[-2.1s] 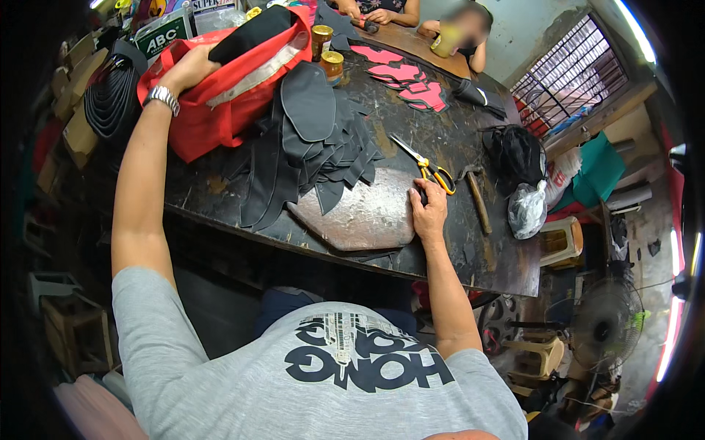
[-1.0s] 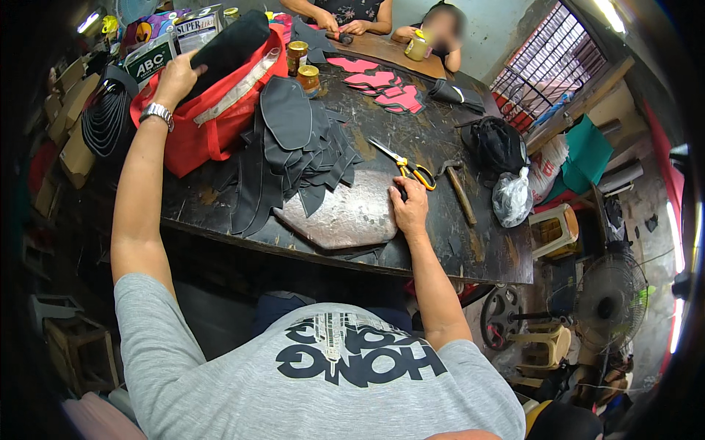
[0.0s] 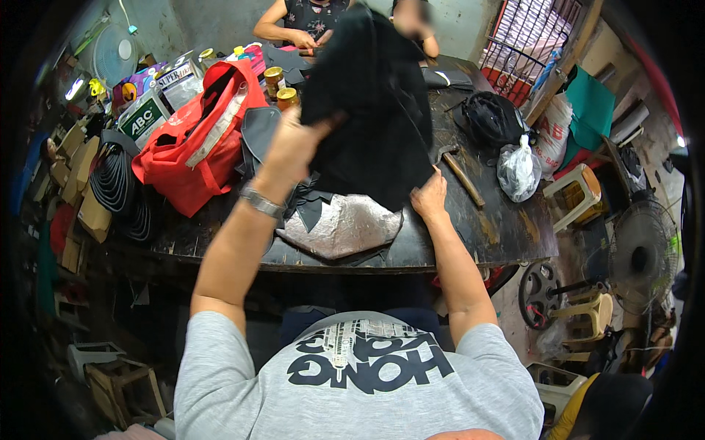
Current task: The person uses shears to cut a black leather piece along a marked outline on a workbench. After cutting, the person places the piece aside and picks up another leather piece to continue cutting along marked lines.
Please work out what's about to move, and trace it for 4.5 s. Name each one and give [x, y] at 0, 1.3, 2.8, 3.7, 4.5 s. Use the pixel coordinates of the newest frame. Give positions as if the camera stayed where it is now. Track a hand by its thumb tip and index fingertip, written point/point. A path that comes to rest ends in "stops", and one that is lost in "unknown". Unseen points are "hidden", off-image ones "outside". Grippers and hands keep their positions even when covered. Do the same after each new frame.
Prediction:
black leather sheet with marked outlines: [369, 108] [412, 188] [417, 189] [399, 189] [410, 202]
yellow and black shears: hidden hidden hidden [478, 215] [504, 197]
left hand: [340, 118]/[339, 104] [399, 217]/[400, 182] [400, 216]/[401, 186] [352, 205]/[327, 169] [381, 235]/[378, 209]
right hand: [408, 183]/[413, 168] [429, 187]/[432, 179] [430, 188]/[436, 180] [472, 212]/[480, 216] [492, 211]/[500, 216]

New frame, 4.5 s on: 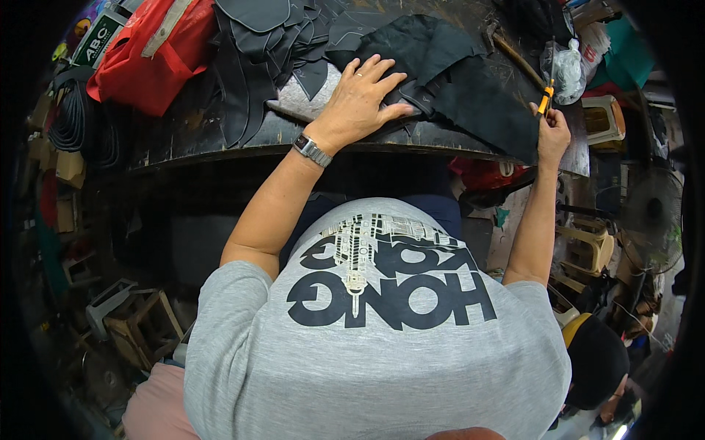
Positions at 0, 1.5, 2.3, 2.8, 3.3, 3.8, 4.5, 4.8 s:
black leather sheet with marked outlines: [441, 71] [413, 61] [423, 59] [413, 57] [399, 65] [397, 69] stops
yellow and black shears: [548, 95] [489, 97] [470, 120] [434, 141] [432, 150] [432, 148] [435, 150] [437, 153]
left hand: [406, 106]/[403, 74] [370, 63]/[357, 46] [413, 62]/[416, 42] [386, 74]/[378, 39] [381, 88]/[372, 53] stops
right hand: [533, 105]/[541, 113] [487, 117]/[484, 127] [461, 155]/[461, 155] [442, 175]/[419, 175] [435, 180]/[424, 180] [433, 179]/[421, 179] [427, 178]/[424, 178] [425, 182]/[430, 186]

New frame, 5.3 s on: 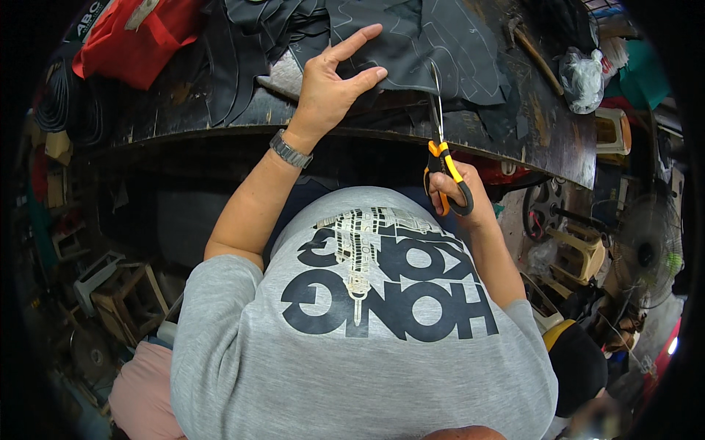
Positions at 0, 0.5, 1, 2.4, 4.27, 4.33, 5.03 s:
black leather sheet with marked outlines: [403, 51] [393, 49] [390, 56] [378, 50] [393, 42] [392, 43] [400, 39]
yellow and black shears: [439, 144] [434, 142] [433, 148] [424, 137] [455, 123] [462, 123] [510, 63]
left hand: [383, 74]/[378, 32] [373, 70]/[362, 27] [371, 76]/[363, 28] [367, 75]/[353, 22] [366, 47]/[371, 10] [363, 49]/[371, 13] [372, 58]/[378, 25]
right hand: [427, 176]/[430, 181] [436, 174]/[428, 183] [439, 180]/[429, 189] [423, 167]/[420, 176] [435, 157]/[442, 159] [444, 149]/[448, 153] [483, 66]/[485, 75]

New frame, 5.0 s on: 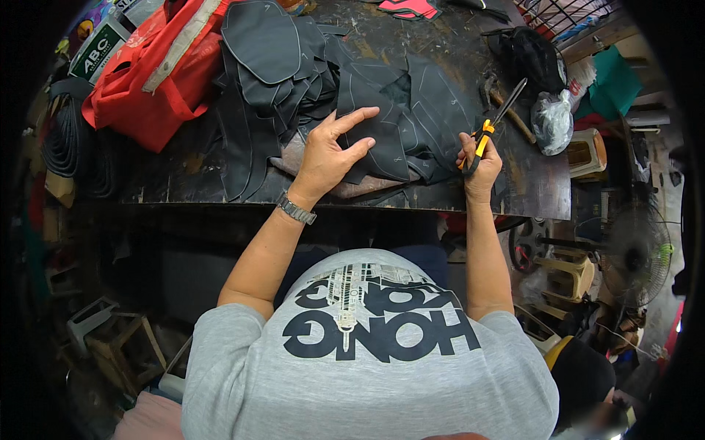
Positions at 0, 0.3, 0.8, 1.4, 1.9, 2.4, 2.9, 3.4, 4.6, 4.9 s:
black leather sheet with marked outlines: [394, 123] [390, 126] [397, 125] [390, 124] [384, 124] [377, 125] [371, 127] [389, 144] [392, 177] [391, 175]
yellow and black shears: [487, 128] [488, 123] [484, 120] [498, 131] [488, 129] [406, 195] [412, 157] [430, 165] [451, 233] [461, 233]
left hand: [371, 141]/[375, 110] [374, 142]/[377, 108] [372, 140]/[374, 107] [376, 151]/[381, 113] [371, 144]/[371, 107] [353, 138]/[339, 90] [357, 149]/[342, 101] [383, 151]/[381, 123] [390, 172]/[405, 133] [389, 170]/[403, 131]
right hand: [463, 134]/[466, 141] [464, 130]/[466, 136] [458, 129]/[461, 138] [471, 137]/[471, 139] [463, 141]/[464, 144] [424, 206]/[401, 234] [420, 172]/[400, 195] [427, 187]/[421, 206] [463, 268]/[455, 259] [474, 269]/[465, 258]

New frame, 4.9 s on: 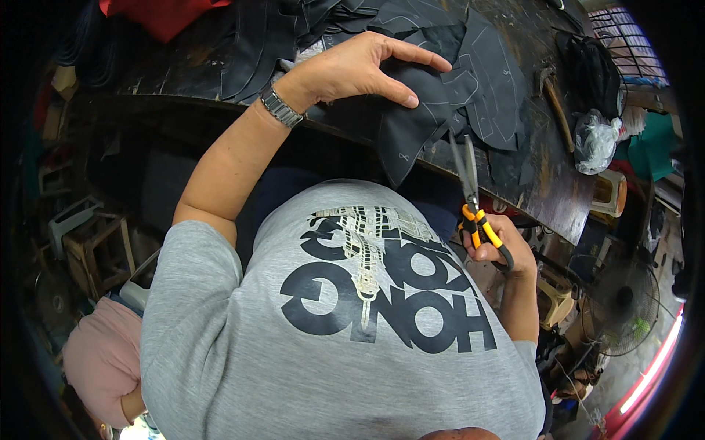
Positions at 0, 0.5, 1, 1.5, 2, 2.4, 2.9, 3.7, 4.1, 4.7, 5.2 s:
black leather sheet with marked outlines: [416, 114] [408, 118] [407, 122] [403, 137] [402, 140] [401, 138] [398, 139] [397, 139] [394, 140] [445, 111] [464, 96]
yellow and black shears: [471, 209] [464, 203] [461, 209] [454, 202] [453, 206] [452, 207] [453, 207] [449, 208] [449, 203] [448, 179] [440, 175]
left hand: [415, 107]/[445, 71] [408, 110]/[438, 73] [409, 116]/[440, 77] [412, 133]/[445, 102] [411, 134]/[446, 99] [412, 134]/[445, 102] [409, 134]/[442, 104] [406, 134]/[439, 100] [404, 133]/[437, 99] [444, 94]/[456, 53] [448, 92]/[447, 27]
right hand: [474, 255]/[466, 239] [463, 248]/[462, 235] [461, 254]/[462, 239] [457, 245]/[457, 235] [456, 249]/[452, 238] [451, 249]/[453, 240] [447, 249]/[455, 241] [449, 248]/[453, 240] [441, 241]/[455, 236] [447, 193]/[432, 203] [423, 169]/[419, 176]

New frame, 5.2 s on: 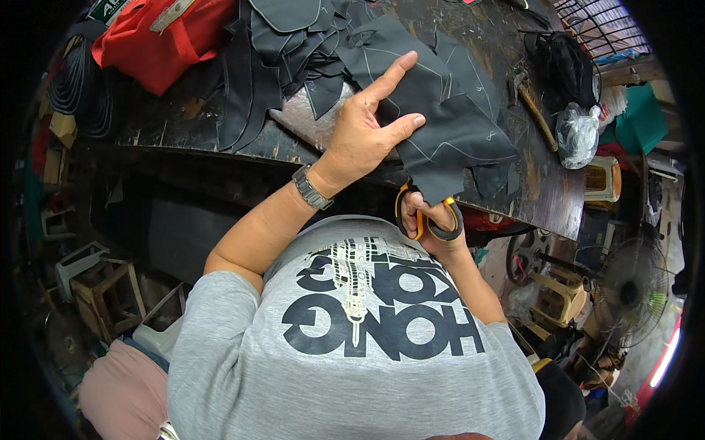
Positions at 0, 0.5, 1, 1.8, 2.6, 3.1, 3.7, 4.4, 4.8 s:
black leather sheet with marked outlines: [438, 123] [435, 124] [415, 128] [386, 140] [382, 143] [389, 145] [391, 153] [373, 154] [376, 86]
yellow and black shears: [427, 200] [425, 203] [444, 190] [432, 177] [420, 174] [423, 162] [430, 152] [447, 184] [440, 177]
left hand: [423, 122]/[414, 59] [420, 125]/[404, 63] [400, 109]/[397, 73] [394, 129]/[400, 64] [390, 128]/[388, 79] [397, 135]/[399, 85] [403, 143]/[407, 95] [394, 141]/[426, 85] [436, 155]/[442, 101]
right hand: [411, 197]/[408, 204] [401, 195]/[406, 197] [431, 207]/[429, 214] [437, 211]/[429, 220] [411, 205]/[415, 217] [417, 190]/[416, 206] [416, 179]/[418, 196] [455, 217]/[452, 225] [436, 202]/[421, 224]

